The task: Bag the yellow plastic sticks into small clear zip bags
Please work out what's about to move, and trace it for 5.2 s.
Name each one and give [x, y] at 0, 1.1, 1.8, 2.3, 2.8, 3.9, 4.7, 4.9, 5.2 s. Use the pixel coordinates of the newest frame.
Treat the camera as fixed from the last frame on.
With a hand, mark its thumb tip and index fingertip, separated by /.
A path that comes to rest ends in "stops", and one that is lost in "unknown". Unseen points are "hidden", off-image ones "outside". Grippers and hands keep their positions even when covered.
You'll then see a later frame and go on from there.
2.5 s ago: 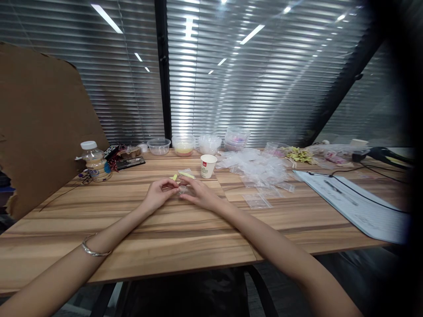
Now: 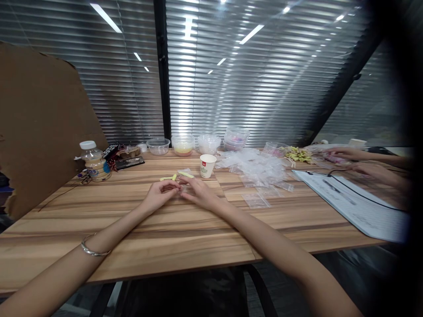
left hand: [179, 191]/[180, 187] [182, 195]/[184, 188] [176, 187]/[178, 179] [180, 194]/[182, 182] [180, 194]/[180, 180] [180, 195]/[181, 182] [180, 198]/[180, 185] stops

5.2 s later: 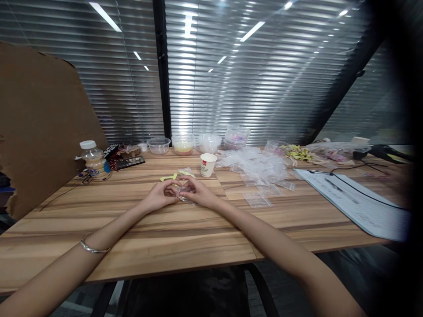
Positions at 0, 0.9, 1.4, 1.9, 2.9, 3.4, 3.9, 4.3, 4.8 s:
small clear zip bag: [184, 194] [185, 196] [185, 197] [185, 196] [185, 202] [185, 202] [184, 203] [185, 202] [186, 198]
left hand: [180, 199]/[182, 187] [179, 202]/[183, 188] [179, 202]/[183, 188] [180, 199]/[185, 190] [179, 193]/[183, 185] [179, 191]/[181, 177] [182, 191]/[183, 182] [180, 190]/[181, 179] [178, 189]/[177, 176]

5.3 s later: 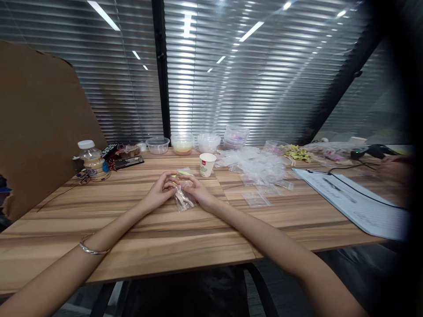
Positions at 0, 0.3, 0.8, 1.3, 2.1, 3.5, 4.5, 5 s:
left hand: [178, 188]/[177, 174] [178, 189]/[177, 177] [180, 192]/[182, 179] [180, 192]/[185, 184] [179, 192]/[182, 180] [181, 188]/[178, 181] [180, 186]/[177, 192] [180, 185]/[177, 192]

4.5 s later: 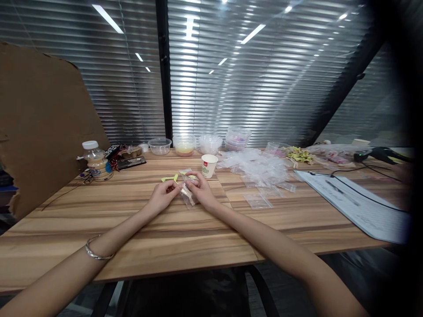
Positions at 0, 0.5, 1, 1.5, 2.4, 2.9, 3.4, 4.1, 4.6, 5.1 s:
small clear zip bag: [189, 194] [188, 192] [187, 193] [185, 199] [180, 202] [179, 202] [182, 202] [181, 201] [184, 196] [182, 192]
left hand: [182, 187]/[179, 193] [182, 186]/[179, 193] [185, 189]/[179, 197] [181, 187]/[178, 194] [183, 187]/[185, 191] [183, 187]/[184, 192] [182, 186]/[185, 191] [178, 188]/[178, 194] [180, 184]/[182, 190] [178, 184]/[181, 183]
right hand: [187, 182]/[187, 175] [187, 185]/[189, 175] [185, 188]/[188, 179] [184, 187]/[183, 184] [183, 190]/[183, 196] [184, 190]/[183, 197] [183, 188]/[179, 191] [182, 189]/[181, 193] [184, 184]/[182, 188] [187, 183]/[181, 184]

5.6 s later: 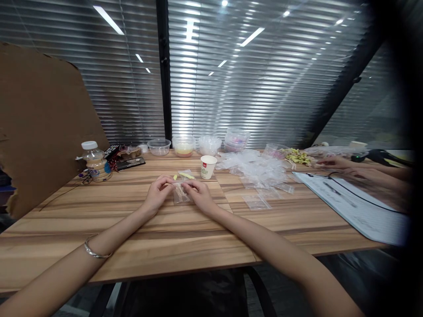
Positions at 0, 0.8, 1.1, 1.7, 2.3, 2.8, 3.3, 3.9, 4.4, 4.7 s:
small clear zip bag: [180, 193] [183, 195] [183, 195] [183, 190] [180, 181] [181, 183] stops
left hand: [175, 185]/[176, 186] [179, 187]/[182, 187] [179, 186]/[181, 187] [184, 194]/[185, 183] [177, 183]/[170, 172] [177, 184]/[178, 178] [175, 184]/[177, 179] [174, 182]/[175, 177] [176, 183]/[176, 183] [176, 182]/[176, 183]
right hand: [186, 185]/[181, 187] [184, 187]/[183, 186] [184, 187]/[183, 186] [186, 183]/[186, 183] [188, 182]/[190, 172] [185, 185]/[187, 179] [185, 186]/[186, 180] [186, 187]/[185, 181] [187, 185]/[188, 180] [188, 185]/[189, 180]

